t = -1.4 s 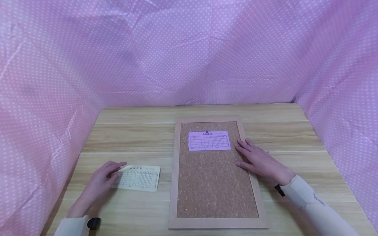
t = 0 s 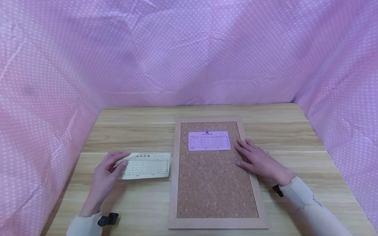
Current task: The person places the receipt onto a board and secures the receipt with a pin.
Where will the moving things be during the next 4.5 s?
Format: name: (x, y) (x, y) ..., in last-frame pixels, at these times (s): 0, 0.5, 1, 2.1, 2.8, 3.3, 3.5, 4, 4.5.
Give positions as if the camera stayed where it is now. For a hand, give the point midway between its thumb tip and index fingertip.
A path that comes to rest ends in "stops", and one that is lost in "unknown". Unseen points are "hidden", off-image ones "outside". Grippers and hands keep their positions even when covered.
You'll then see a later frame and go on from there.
pale yellow receipt: (144, 165) (158, 161) (178, 158) (205, 158) (207, 160) (208, 159) (209, 159) (209, 160) (210, 162)
left hand: (124, 159) (138, 155) (159, 151) (186, 151) (186, 150) (184, 149) (185, 152) (187, 155) (189, 160)
right hand: (236, 155) (234, 153) (234, 149) (226, 150) (228, 150) (229, 149) (230, 149) (229, 151) (230, 158)

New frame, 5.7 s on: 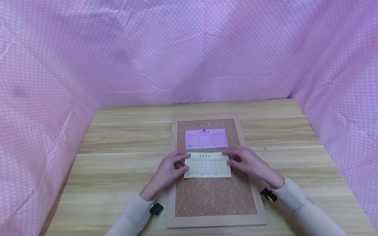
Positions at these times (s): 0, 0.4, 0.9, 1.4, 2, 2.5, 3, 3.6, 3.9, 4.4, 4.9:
right hand: (224, 159) (225, 158) (226, 158) (225, 161) (226, 161) (226, 161) (230, 158) (249, 147) (256, 145) (264, 142) (267, 144)

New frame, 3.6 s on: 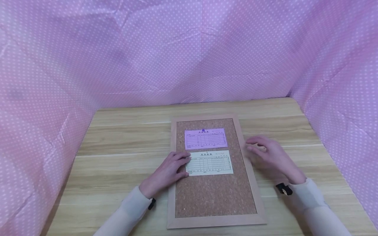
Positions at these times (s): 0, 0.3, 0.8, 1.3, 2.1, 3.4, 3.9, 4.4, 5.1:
small clear push pin: hidden hidden hidden hidden (264, 147) (262, 144) (258, 142) (252, 142) (241, 144)
right hand: (248, 147) (255, 145) (263, 141) (266, 143) (265, 147) (264, 144) (259, 143) (253, 142) (244, 145)

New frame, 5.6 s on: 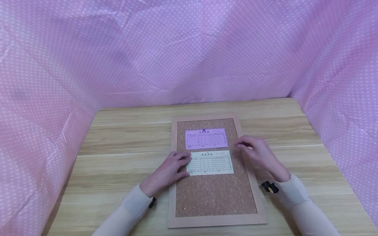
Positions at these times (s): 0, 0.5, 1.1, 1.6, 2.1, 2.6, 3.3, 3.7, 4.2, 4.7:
small clear push pin: (234, 146) (227, 147) (219, 148) (213, 150) (209, 151) stops
right hand: (236, 147) (228, 148) (220, 150) (213, 151) (208, 152) stops

